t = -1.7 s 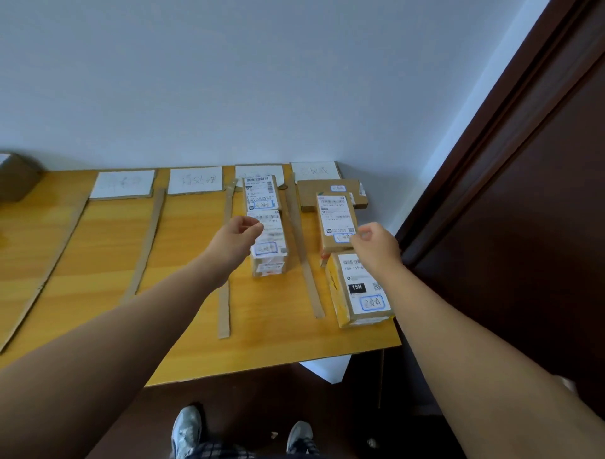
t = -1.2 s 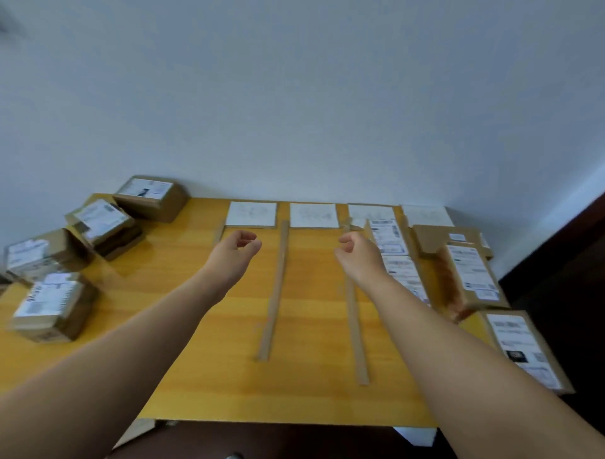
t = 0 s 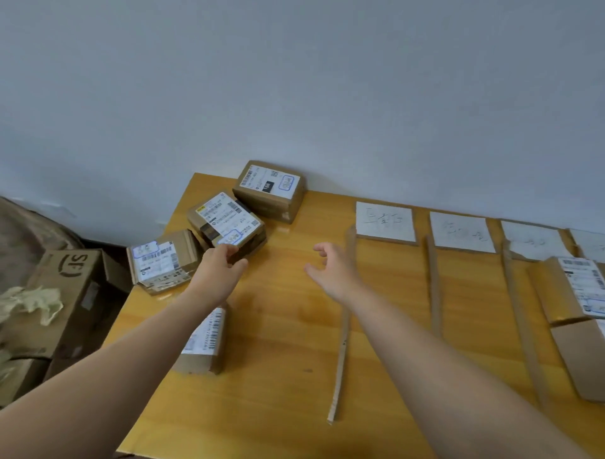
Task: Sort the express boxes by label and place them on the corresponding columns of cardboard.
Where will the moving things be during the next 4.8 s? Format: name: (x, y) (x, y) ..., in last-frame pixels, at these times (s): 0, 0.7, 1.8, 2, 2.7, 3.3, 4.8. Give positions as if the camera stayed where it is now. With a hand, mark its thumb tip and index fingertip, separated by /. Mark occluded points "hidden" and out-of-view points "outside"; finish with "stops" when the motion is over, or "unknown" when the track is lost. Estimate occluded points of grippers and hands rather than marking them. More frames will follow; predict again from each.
cardboard box with black tape: (227, 226) (239, 231) (279, 226) (282, 225) (313, 228) (440, 259) (498, 272)
left hand: (247, 256)/(235, 244) (229, 231)/(221, 238) (241, 236)/(240, 220) (245, 237)/(245, 221) (286, 235)/(271, 229) (426, 262)/(407, 256) (458, 263)/(449, 263)
right hand: (304, 261)/(313, 244) (264, 221)/(269, 226) (299, 233)/(314, 221) (302, 231)/(314, 218) (328, 239)/(341, 226) (468, 275)/(457, 269) (522, 270)/(537, 264)

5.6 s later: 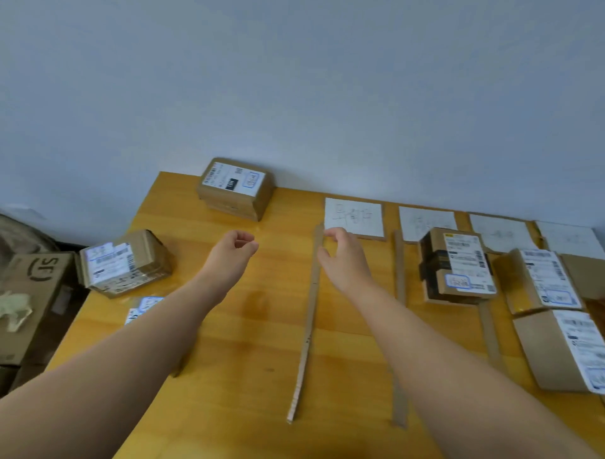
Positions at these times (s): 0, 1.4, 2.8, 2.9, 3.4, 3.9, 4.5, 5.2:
small cardboard box with wraparound barcode label: (125, 262) (224, 260) (268, 218) (281, 220) (353, 247) (366, 254) stops
left hand: (254, 239)/(254, 238) (203, 285)/(181, 234) (228, 216)/(215, 195) (248, 220)/(233, 198) (329, 236)/(322, 238) (323, 243)/(320, 245) (320, 242)/(316, 243) (241, 250)/(243, 249)
right hand: (321, 246)/(324, 229) (235, 260)/(243, 248) (278, 211)/(287, 207) (300, 217)/(302, 211) (362, 246)/(377, 242) (376, 250)/(390, 248) (373, 244)/(392, 243) (319, 264)/(336, 242)

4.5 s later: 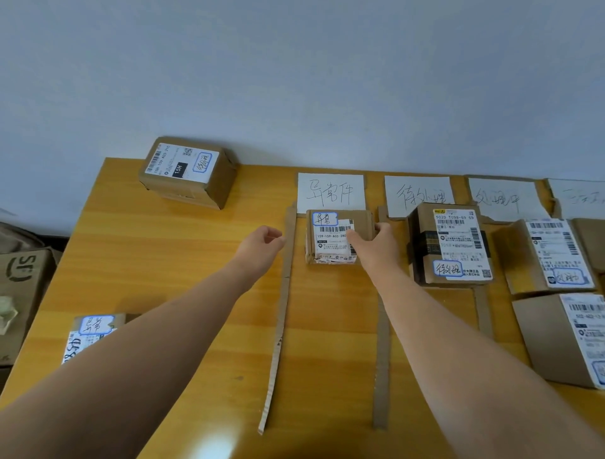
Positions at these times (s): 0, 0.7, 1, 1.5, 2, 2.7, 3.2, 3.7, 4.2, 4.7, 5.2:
small cardboard box marked 9586: (93, 338) (93, 338) (93, 338) (115, 362) (120, 350) (153, 349) (272, 345) (340, 324) (336, 312) (332, 323) (332, 323)
left hand: (282, 234)/(280, 234) (177, 259)/(184, 255) (90, 295)/(100, 284) (105, 351)/(117, 348) (107, 329)/(126, 315) (116, 319)/(133, 307) (190, 302)/(199, 297) (276, 308)/(279, 302) (275, 307)/(274, 301) (208, 233)/(191, 193) (180, 172)/(143, 141)
right hand: (346, 229)/(371, 224) (275, 266)/(296, 237) (199, 313)/(220, 285) (127, 356)/(156, 340) (122, 343)/(172, 328) (162, 342)/(209, 327) (279, 336)/(314, 331) (348, 312)/(365, 310) (347, 295)/(371, 286) (268, 238)/(276, 211) (196, 183)/(228, 158)

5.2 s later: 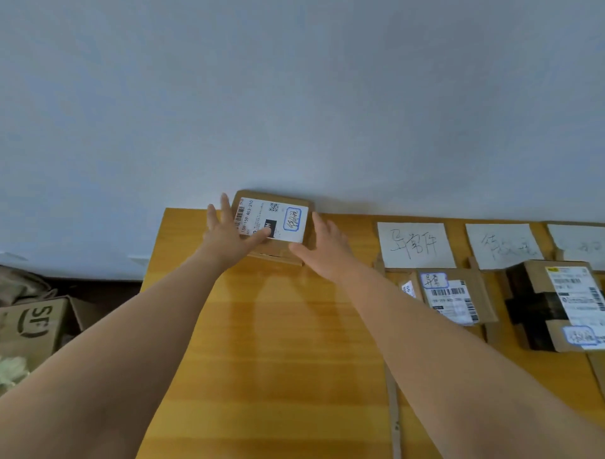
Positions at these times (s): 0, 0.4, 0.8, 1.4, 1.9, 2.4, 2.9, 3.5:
cardboard box with 15H label: (271, 225) (273, 228) (296, 245) (481, 348) outside (583, 418) outside outside
left hand: (270, 231)/(222, 195) (253, 219)/(245, 209) (280, 216)/(259, 206) (507, 335)/(474, 314) outside/(598, 409) outside/(537, 371) outside/(549, 378) outside/(558, 412)
right hand: (290, 244)/(315, 212) (296, 222)/(313, 225) (346, 251)/(332, 276) (573, 371)/(532, 334) outside outside outside outside

